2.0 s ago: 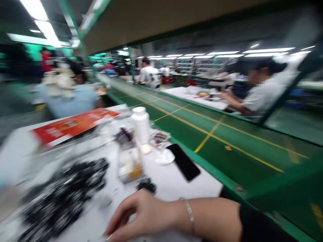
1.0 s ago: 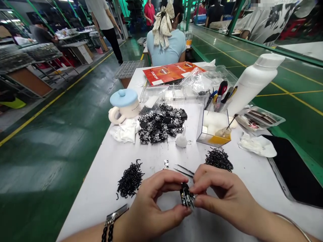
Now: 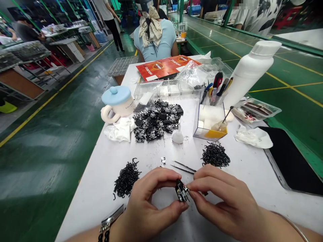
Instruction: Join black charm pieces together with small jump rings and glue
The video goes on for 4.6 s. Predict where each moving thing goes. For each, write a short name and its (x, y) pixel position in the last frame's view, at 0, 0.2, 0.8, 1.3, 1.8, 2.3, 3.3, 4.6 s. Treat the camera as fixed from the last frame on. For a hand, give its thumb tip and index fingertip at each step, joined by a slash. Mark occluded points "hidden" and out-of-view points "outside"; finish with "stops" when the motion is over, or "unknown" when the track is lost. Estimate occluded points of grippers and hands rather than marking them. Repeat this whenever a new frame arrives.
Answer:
left hand: (181, 203)/(181, 179) (182, 204)/(180, 180) (182, 205)/(181, 183) (181, 203)/(181, 179) (183, 205)/(182, 180) (182, 205)/(181, 181) (188, 206)/(186, 181) (186, 208)/(179, 183)
right hand: (196, 192)/(188, 192) (196, 195)/(190, 193) (196, 197)/(190, 194) (198, 195)/(192, 196) (197, 198)/(190, 195) (197, 195)/(192, 198) (199, 194)/(192, 197) (189, 193)/(189, 194)

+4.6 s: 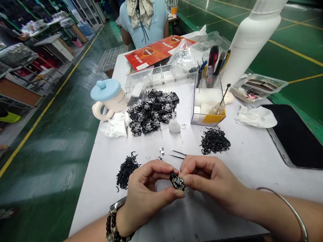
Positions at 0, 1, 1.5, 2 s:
black and silver charm assembly: (177, 182) (173, 172) (171, 163) (172, 166)
left hand: (183, 196)/(174, 173) (176, 183)/(174, 161) (168, 171)/(169, 159) (167, 174)/(170, 159)
right hand: (184, 182)/(184, 182) (198, 191)/(178, 180) (191, 193)/(176, 172) (189, 201)/(171, 178)

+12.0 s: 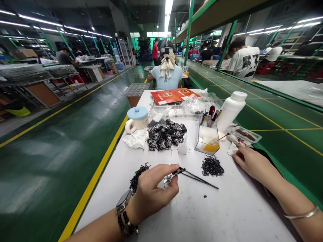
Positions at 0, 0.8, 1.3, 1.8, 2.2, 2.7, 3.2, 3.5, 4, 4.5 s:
black and silver charm assembly: (178, 171) hidden hidden hidden hidden (192, 193) (187, 184) (188, 185) (191, 191) (184, 179)
small black open ring: hidden hidden hidden (154, 173) (152, 169) (187, 166) (194, 180) (193, 180) (191, 180) (189, 180)
left hand: (172, 178)/(180, 167) outside/(219, 235) unknown
right hand: (233, 155)/(240, 159) (183, 170)/(192, 176) (153, 175)/(153, 175) (160, 170)/(160, 171) (156, 171)/(154, 174) (189, 165)/(191, 166) (195, 182)/(196, 184) (195, 184)/(193, 179) (191, 182)/(191, 185) (195, 185)/(192, 180)

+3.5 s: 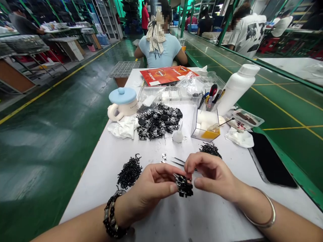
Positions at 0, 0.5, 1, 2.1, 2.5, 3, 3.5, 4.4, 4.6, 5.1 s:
black and silver charm assembly: (184, 186) (186, 190) (178, 173) (179, 177) (181, 179) (180, 178) (179, 178) (180, 181) stops
left hand: (181, 189)/(185, 175) (181, 194)/(188, 180) (177, 178)/(178, 168) (173, 183)/(178, 176) (175, 187)/(180, 181) (177, 184)/(178, 180) (181, 186)/(174, 180) (180, 189)/(178, 184) stops
right hand: (192, 183)/(190, 176) (188, 180)/(187, 181) (191, 181)/(188, 178) (199, 199)/(183, 184) (187, 179)/(182, 172) (188, 186)/(183, 175) (188, 183)/(183, 176) (193, 187)/(186, 181) stops

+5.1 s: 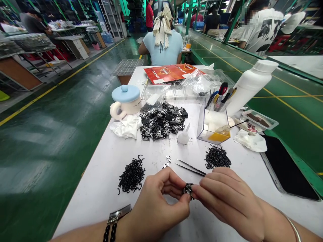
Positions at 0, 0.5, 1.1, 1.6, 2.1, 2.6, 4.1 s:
black and silver charm assembly: (188, 190) (190, 191) (193, 195) (193, 196) (195, 199) (193, 193) (190, 185)
left hand: (189, 198)/(185, 192) (185, 199)/(190, 193) (184, 201)/(189, 196) (184, 201)/(189, 197) (185, 204)/(193, 200) (186, 200)/(190, 196) (189, 184)/(177, 181)
right hand: (204, 197)/(193, 191) (200, 194)/(196, 189) (201, 201)/(192, 186) (200, 202)/(192, 187) (202, 205)/(192, 194) (199, 199)/(189, 188) (235, 169)/(231, 169)

